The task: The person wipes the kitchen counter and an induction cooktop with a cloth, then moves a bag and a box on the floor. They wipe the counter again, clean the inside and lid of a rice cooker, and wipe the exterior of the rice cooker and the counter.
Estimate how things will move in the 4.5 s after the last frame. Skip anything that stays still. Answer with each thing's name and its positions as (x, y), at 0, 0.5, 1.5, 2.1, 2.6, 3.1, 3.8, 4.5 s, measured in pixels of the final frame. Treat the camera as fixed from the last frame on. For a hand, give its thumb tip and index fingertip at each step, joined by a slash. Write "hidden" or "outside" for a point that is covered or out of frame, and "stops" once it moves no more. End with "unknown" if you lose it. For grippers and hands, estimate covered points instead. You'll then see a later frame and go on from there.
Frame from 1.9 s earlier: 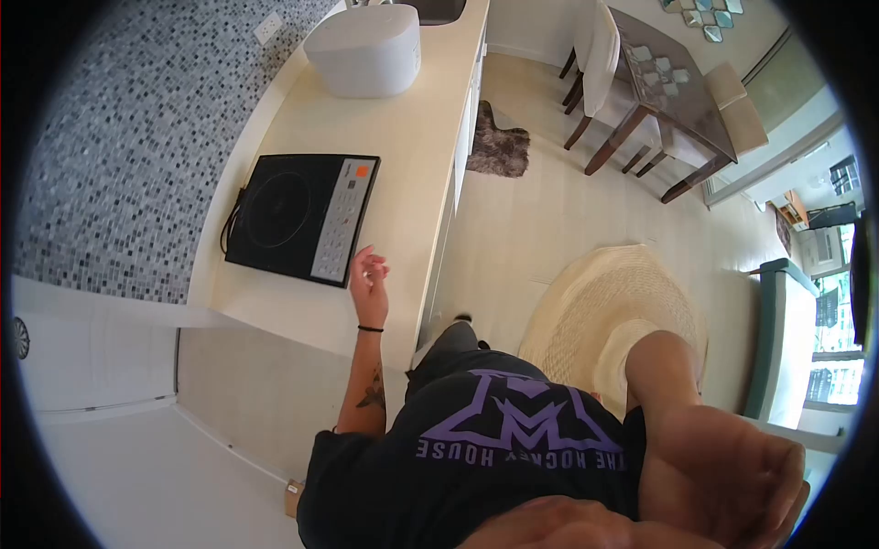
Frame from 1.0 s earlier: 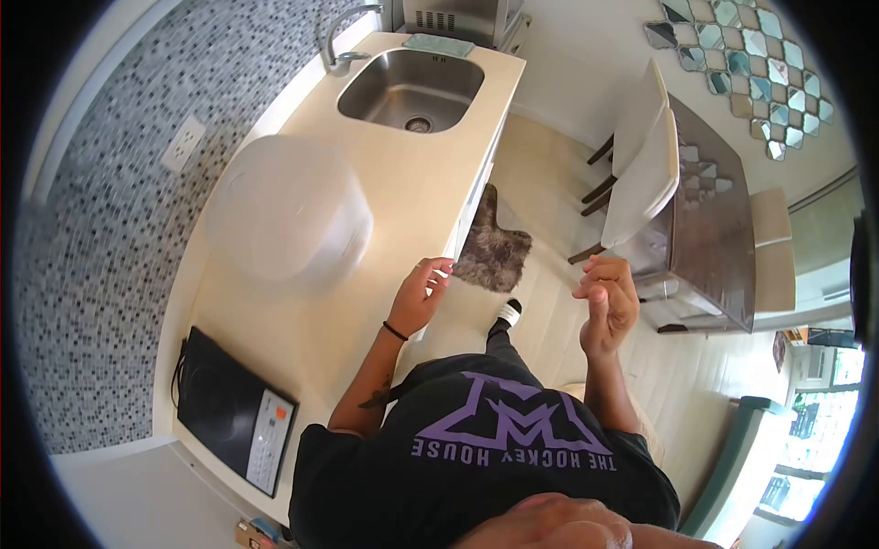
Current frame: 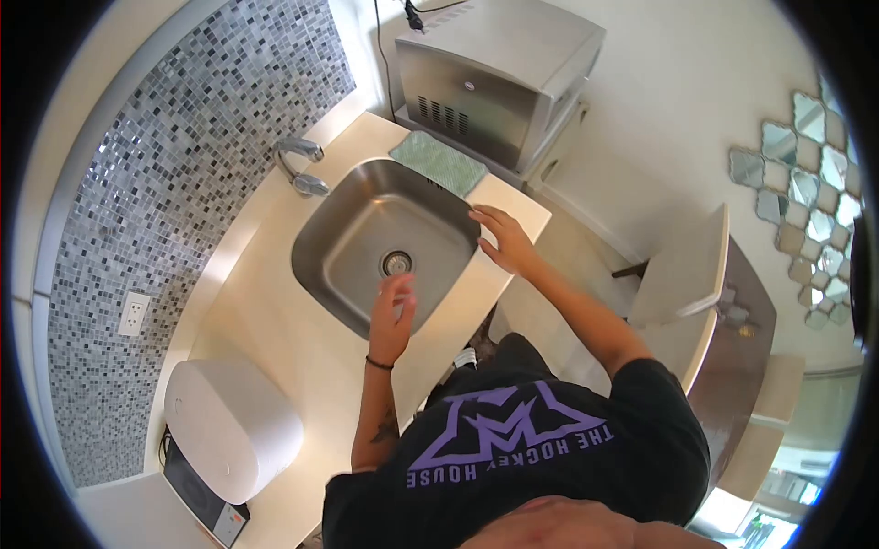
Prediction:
green cloth: (438, 162) (442, 167) (332, 377) (288, 313) (318, 504) outside (288, 516) outside
left hand: (413, 296)/(409, 274) (406, 327)/(394, 318) (406, 477)/(390, 475) (522, 505)/(524, 505) outside outside outside outside
right hand: (480, 236)/(472, 210) (435, 174)/(424, 155) (334, 391)/(313, 388) (285, 329)/(269, 313) (326, 514)/(306, 513) outside (285, 524)/(272, 510) outside

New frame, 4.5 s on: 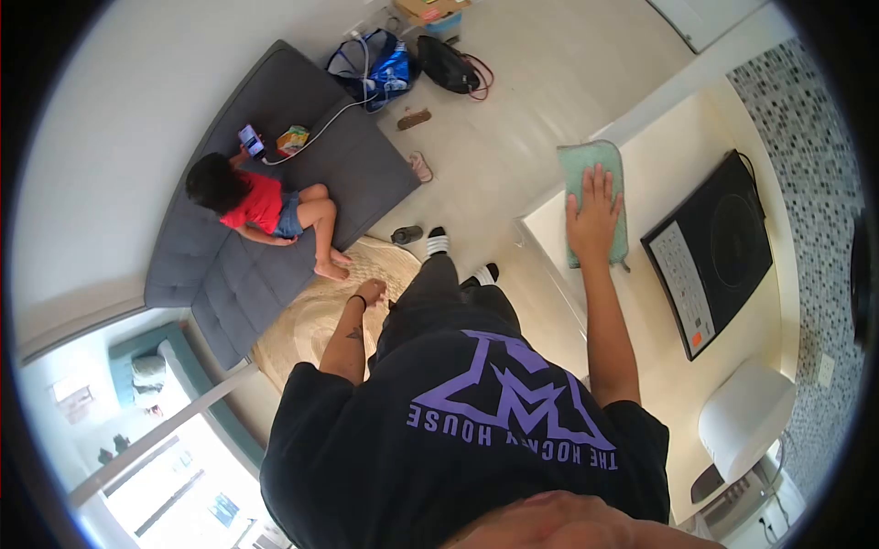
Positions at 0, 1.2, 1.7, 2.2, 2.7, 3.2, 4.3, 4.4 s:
green cloth: (593, 200) (646, 152) (709, 139) (661, 165) stops
black hair tie: hidden hidden hidden (573, 189) (436, 173) (387, 114) (322, 132) (322, 132)
left hand: (385, 283)/(386, 285) (653, 168)/(670, 147) (718, 156)/(728, 141) (648, 163)/(653, 136) (460, 156)/(481, 136) (370, 100)/(385, 95) (376, 75)/(421, 93) (382, 79)/(426, 101)
right hand: (574, 194)/(590, 167) (647, 177)/(664, 174) (591, 286)/(597, 278) (587, 209)/(594, 205) (461, 157)/(464, 174) (384, 90)/(379, 100) (393, 129)/(397, 130) (395, 138)/(399, 138)

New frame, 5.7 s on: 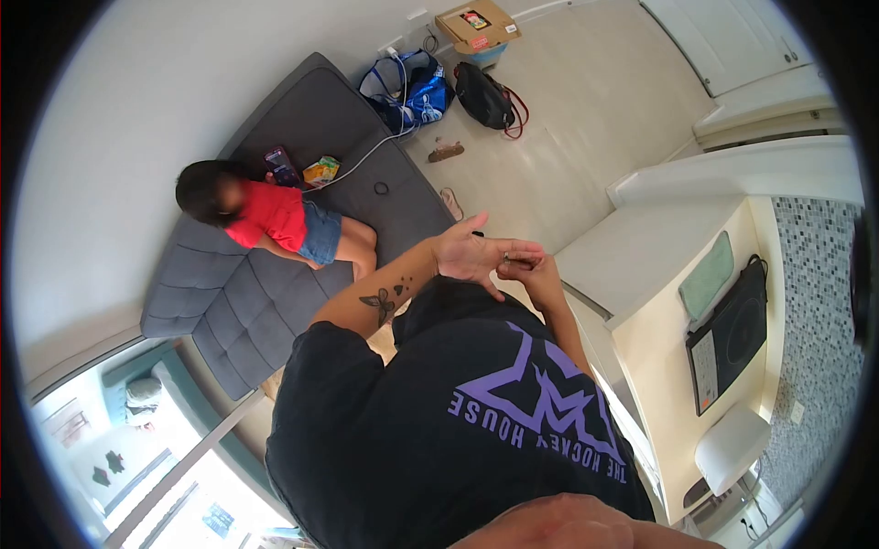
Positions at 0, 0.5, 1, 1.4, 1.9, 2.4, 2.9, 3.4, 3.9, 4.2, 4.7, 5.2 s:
left hand: (487, 201)/(541, 247) (458, 186)/(531, 236) (477, 204)/(535, 246) (480, 199)/(539, 256) (464, 176)/(541, 228) (484, 191)/(539, 242) (467, 170)/(533, 223) (442, 146)/(515, 199) (485, 112)/(551, 144) (490, 131)/(564, 168) (557, 160)/(590, 188) (541, 131)/(543, 125)
right hand: (502, 264)/(501, 254) (492, 260)/(494, 248) (495, 257)/(496, 245) (497, 267)/(494, 255) (503, 258)/(503, 246) (497, 255)/(497, 242) (496, 247)/(495, 239) (533, 227)/(528, 222) (542, 183)/(535, 181) (530, 195)/(528, 196) (556, 197)/(550, 192) (554, 125)/(544, 126)

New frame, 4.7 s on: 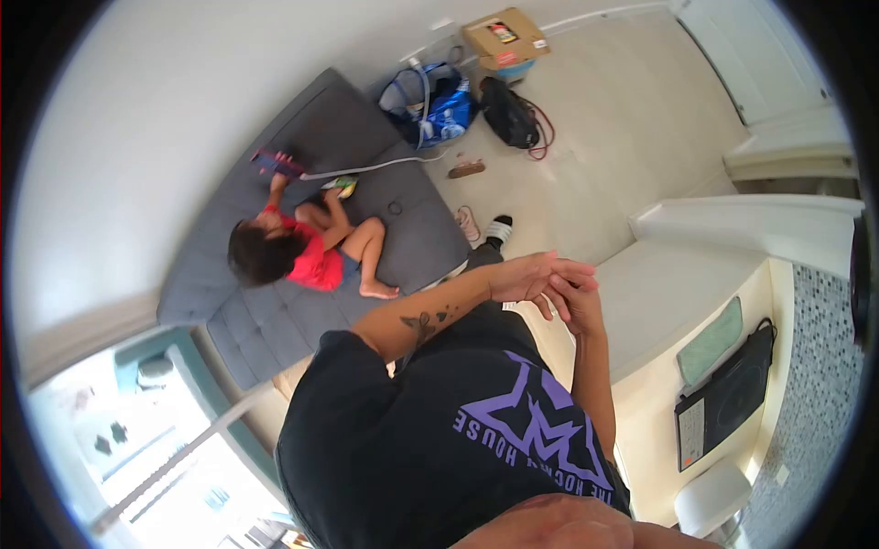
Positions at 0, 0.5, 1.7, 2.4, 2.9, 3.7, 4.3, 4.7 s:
left hand: (557, 242)/(592, 266) (558, 173)/(561, 166) (489, 105)/(484, 106) (499, 121)/(495, 120) (493, 120)/(490, 118) (502, 134)/(495, 133) (512, 133)/(509, 132) (487, 102)/(481, 104)
right hand: (556, 270)/(552, 261) (573, 166)/(563, 164) (572, 166)/(568, 168) (560, 167)/(556, 166) (561, 168)/(557, 167) (562, 167)/(558, 166) (523, 140)/(522, 144) (530, 139)/(529, 142)

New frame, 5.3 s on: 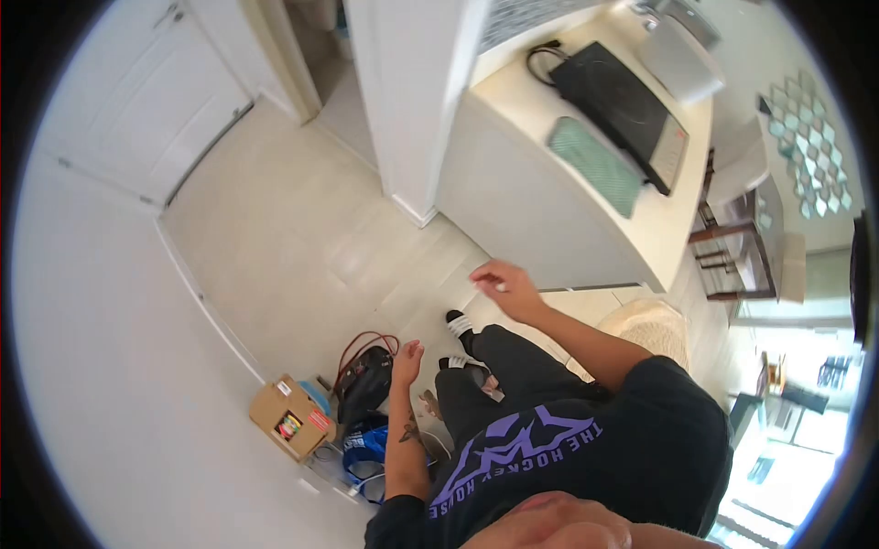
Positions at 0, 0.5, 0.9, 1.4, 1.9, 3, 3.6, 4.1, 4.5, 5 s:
green cloth: (596, 165) (596, 165) (556, 120) (562, 120) (574, 65) (569, 77) (584, 84) (597, 60) (601, 67) (576, 44)
black induction cooktop: (621, 111) (621, 111) (621, 111) (621, 108) (649, 138) (661, 157) (657, 157) stops
left hand: (420, 343)/(415, 339) (633, 176)/(613, 142) (577, 138)/(561, 109) (571, 148)/(577, 126) (568, 74)/(573, 56) (577, 82)/(573, 72) (585, 76)/(582, 76) (611, 84)/(607, 64) (606, 77)/(608, 70) (580, 50)/(583, 41)
right hand: (481, 278)/(474, 272) (669, 243)/(668, 237) (691, 208)/(691, 199) (661, 150)/(658, 167) (689, 192)/(684, 200) (700, 211)/(695, 221) (692, 212)/(692, 225) stops

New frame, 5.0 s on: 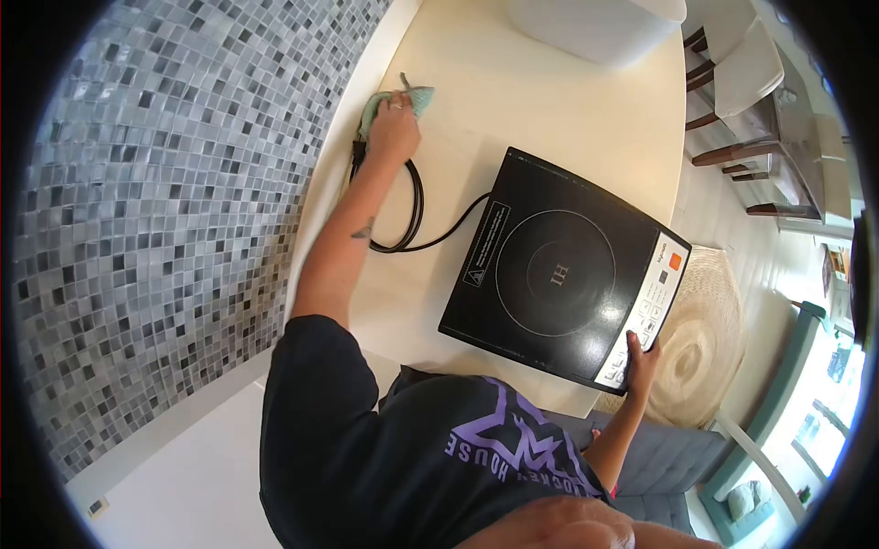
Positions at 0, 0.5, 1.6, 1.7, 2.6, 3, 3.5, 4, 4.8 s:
green cloth: (394, 111) (483, 62) (378, 242) (380, 255) (341, 272) (332, 309) (366, 334) (496, 387) (692, 211)
black induction cooktop: (564, 270) (565, 272) (562, 270) (555, 272) (480, 255) (487, 258) stops
left hand: (408, 109)/(405, 88) (510, 61)/(506, 43) (395, 249)/(389, 222) (401, 263)/(393, 240) (338, 277)/(346, 255) (340, 312)/(322, 292) (381, 334)/(351, 321) (503, 384)/(485, 371) (686, 225)/(696, 196)
right hand: (630, 329)/(639, 325) (629, 328)/(642, 324) (630, 328)/(637, 317) (624, 331)/(633, 316) (558, 308)/(571, 292) (565, 312)/(578, 302) (596, 335)/(585, 327) (710, 355)/(705, 351) (720, 221)/(712, 216)

